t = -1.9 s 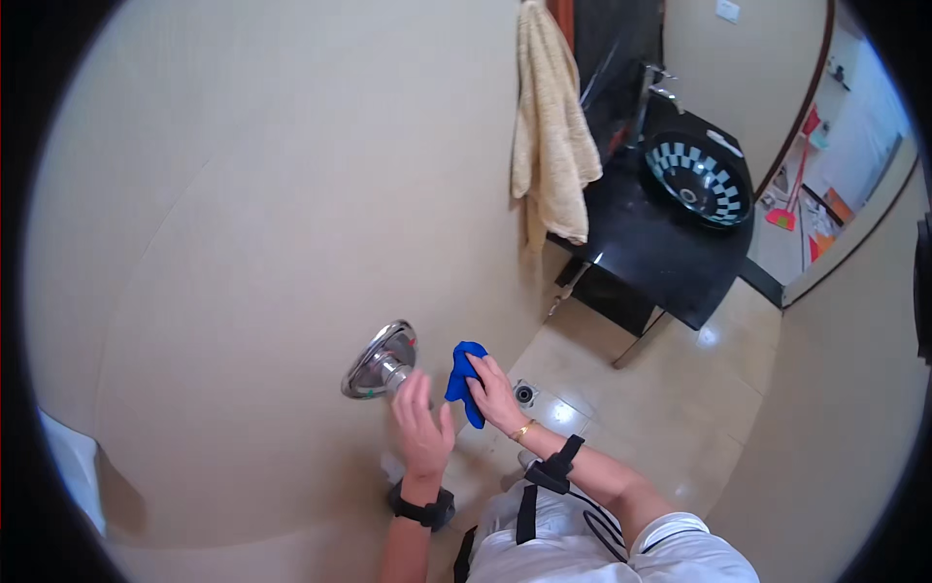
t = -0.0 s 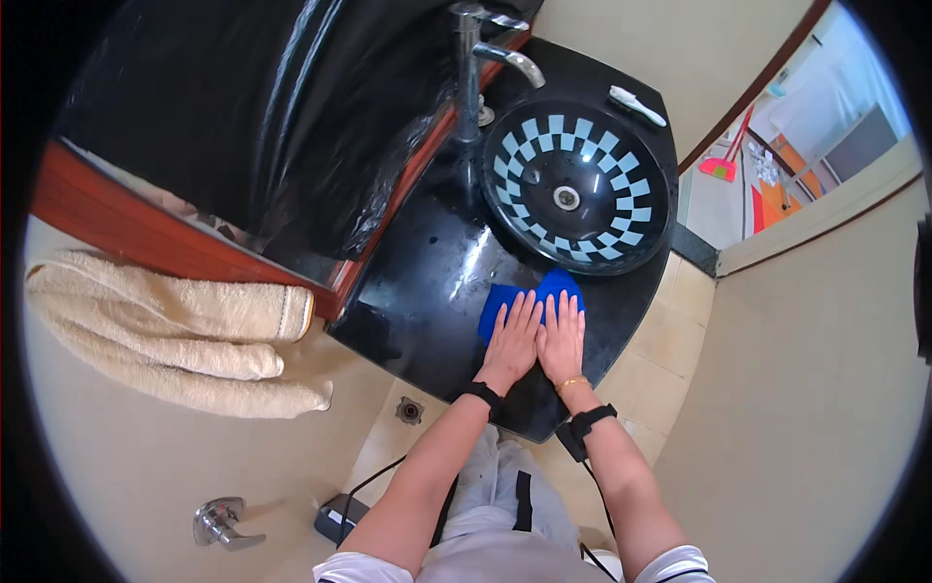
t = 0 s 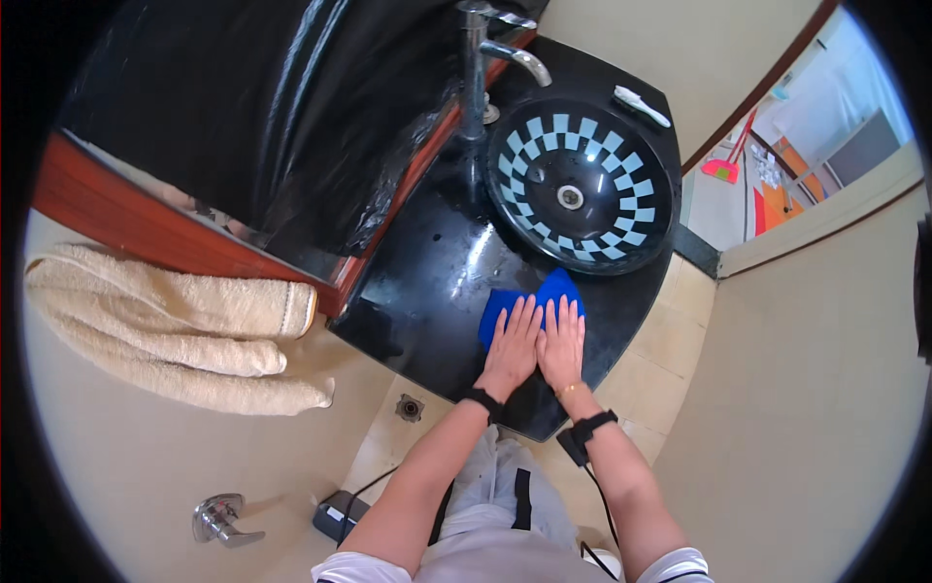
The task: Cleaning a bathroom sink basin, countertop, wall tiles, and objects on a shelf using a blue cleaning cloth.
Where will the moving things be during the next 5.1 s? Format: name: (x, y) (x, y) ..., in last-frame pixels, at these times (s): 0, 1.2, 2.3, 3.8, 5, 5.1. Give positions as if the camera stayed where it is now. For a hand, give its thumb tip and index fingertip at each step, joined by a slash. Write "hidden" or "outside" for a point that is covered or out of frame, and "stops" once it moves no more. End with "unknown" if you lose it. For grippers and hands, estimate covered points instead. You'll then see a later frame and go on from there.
blue cleaning cloth: (532, 308) (389, 308) (446, 301) (442, 215) (592, 315) (602, 303)
left hand: (540, 336)/(538, 308) (403, 336)/(392, 307) (457, 330)/(450, 301) (441, 247)/(437, 219) (585, 343)/(589, 316) (599, 327)/(601, 299)
right hand: (543, 334)/(552, 302) (402, 330)/(398, 297) (459, 325)/(462, 292) (444, 236)/(457, 208) (593, 336)/(610, 310) (606, 320)/(621, 294)

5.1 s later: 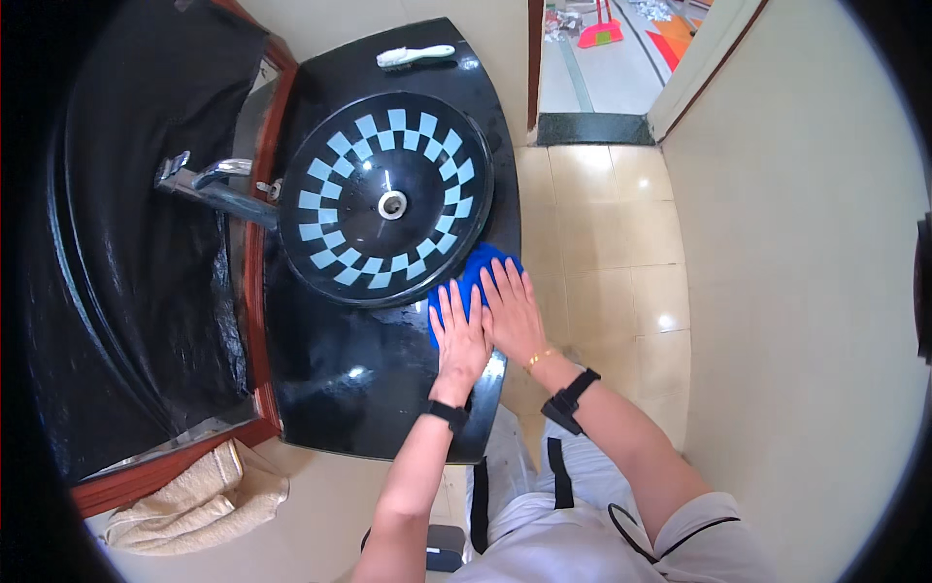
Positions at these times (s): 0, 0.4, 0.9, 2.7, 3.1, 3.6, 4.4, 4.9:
blue cleaning cloth: (473, 291) (481, 267) (473, 392) (502, 370) (508, 366) (502, 284) (507, 181) (488, 103)
left hand: (486, 317)/(473, 286) (479, 301)/(464, 273) (445, 411)/(439, 384) (493, 398)/(505, 373) (447, 408)/(438, 388) (485, 334)/(457, 306) (530, 253)/(496, 218) (531, 156)/(487, 138)
right hand: (486, 307)/(487, 271) (482, 291)/(483, 255) (457, 409)/(470, 379) (484, 364)/(482, 348) (472, 390)/(483, 354) (485, 316)/(494, 276) (505, 215)/(496, 186) (494, 129)/(482, 114)

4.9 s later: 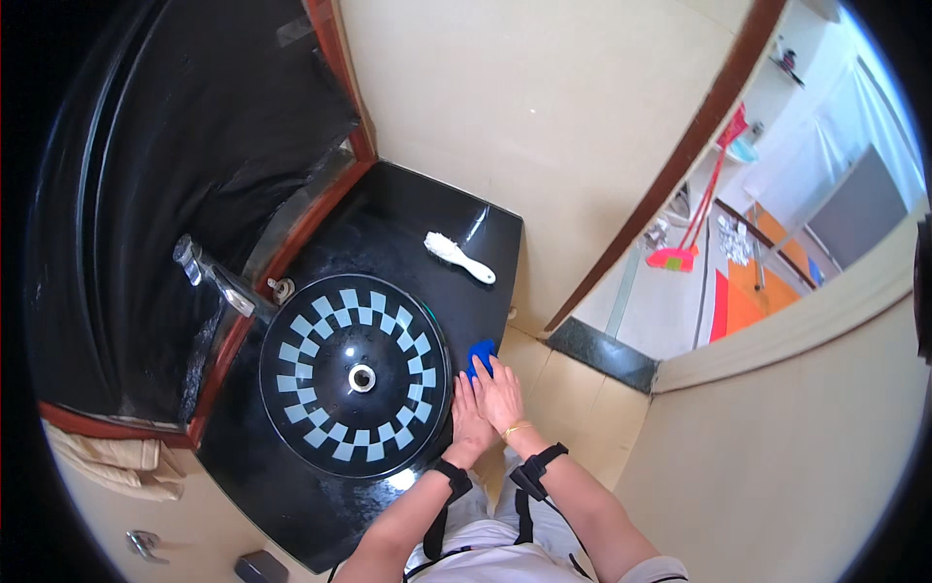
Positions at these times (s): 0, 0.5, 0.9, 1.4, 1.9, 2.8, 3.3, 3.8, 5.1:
blue cleaning cloth: (482, 363) (466, 305) (469, 304) (455, 311) (455, 311) (468, 307) (441, 286) (346, 262) (328, 264)
white scrub brush: (459, 257) (446, 256) (454, 238) (303, 354) (244, 447) (238, 447) stops
left hand: (495, 412)/(470, 376) (487, 331)/(451, 315) (467, 316)/(451, 306) (338, 362)/(339, 355) (258, 453)/(258, 459) (258, 420)/(226, 420) (452, 322)/(422, 304) (427, 285)/(396, 275) (298, 295)/(268, 294)
right hand: (475, 381)/(477, 358) (466, 284)/(469, 259) (458, 260)/(468, 255) (353, 380)/(338, 348) (407, 337)/(400, 312) (472, 322)/(474, 292) (443, 314)/(434, 284) (363, 284)/(342, 273) (346, 290)/(325, 273)

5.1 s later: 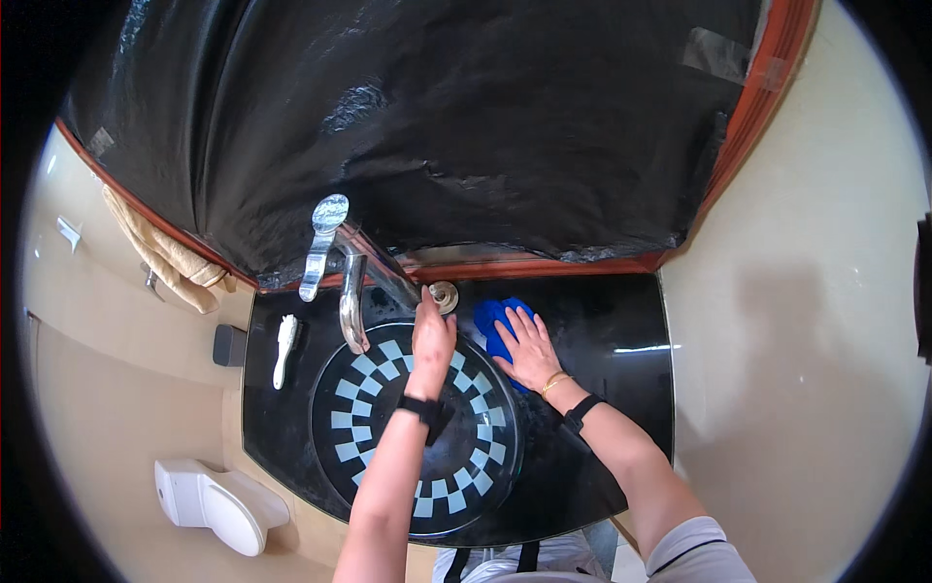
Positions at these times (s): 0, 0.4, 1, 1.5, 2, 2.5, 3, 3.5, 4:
blue cleaning cloth: (504, 332) (476, 321) (438, 305) (517, 315) (496, 315) (592, 344) (541, 334) (615, 296) (639, 372)
metal drain stopper: (443, 297) (457, 297) (468, 300) (449, 293) (443, 299) stops
left hand: (452, 320)/(429, 290) (449, 298)/(443, 293) (478, 317)/(466, 309) (451, 294)/(442, 290) (446, 303)/(425, 284) (606, 396)/(589, 358) (581, 366)/(547, 328) (641, 338)/(624, 291) (646, 427)/(651, 377)

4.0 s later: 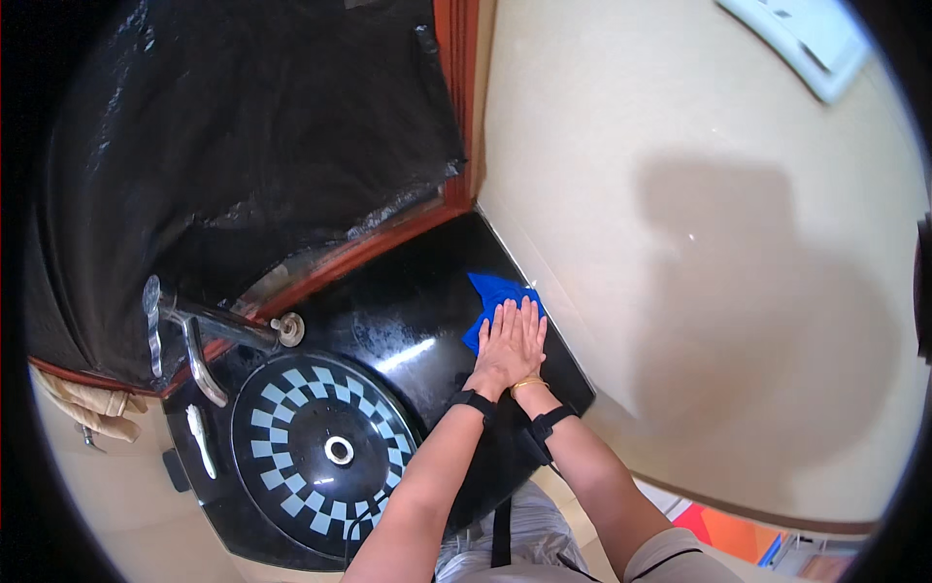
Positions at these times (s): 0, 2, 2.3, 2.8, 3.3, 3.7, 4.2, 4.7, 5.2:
blue cleaning cloth: (501, 308) (520, 398) (476, 433) (461, 359) (453, 425) (411, 368) (420, 369) (459, 426) (509, 423)
left hand: (542, 354)/(522, 306) (552, 447)/(529, 399) (524, 472)/(485, 430) (511, 393)/(470, 352) (500, 439)/(455, 419) (465, 382)/(425, 362) (467, 389)/(424, 369) (510, 445)/(465, 422) (561, 448)/(521, 417)
right hand: (496, 335)/(513, 304) (503, 424)/(520, 394) (474, 440)/(481, 409) (466, 379)/(471, 346) (455, 446)/(440, 419) (424, 395)/(407, 373) (423, 400)/(413, 370) (466, 452)/(459, 422) (501, 453)/(501, 422)

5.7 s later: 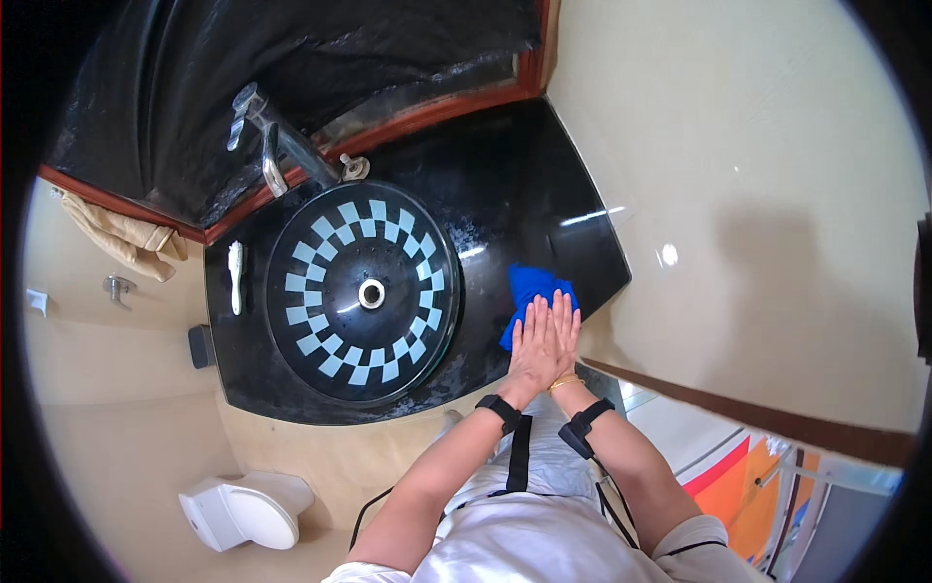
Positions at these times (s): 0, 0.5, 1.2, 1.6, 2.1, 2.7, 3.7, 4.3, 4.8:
blue cleaning cloth: (537, 299) (455, 373) (474, 346) (568, 296) (600, 277) (540, 322) (782, 310) (760, 313) (884, 223)
right hand: (519, 331)/(529, 300) (432, 395)/(452, 367) (460, 406)/(487, 391) (556, 326)/(585, 315) (589, 310)/(613, 289) (537, 352)/(555, 329) (760, 366)/(793, 327) (745, 368)/(767, 331) (858, 317)/(890, 275)

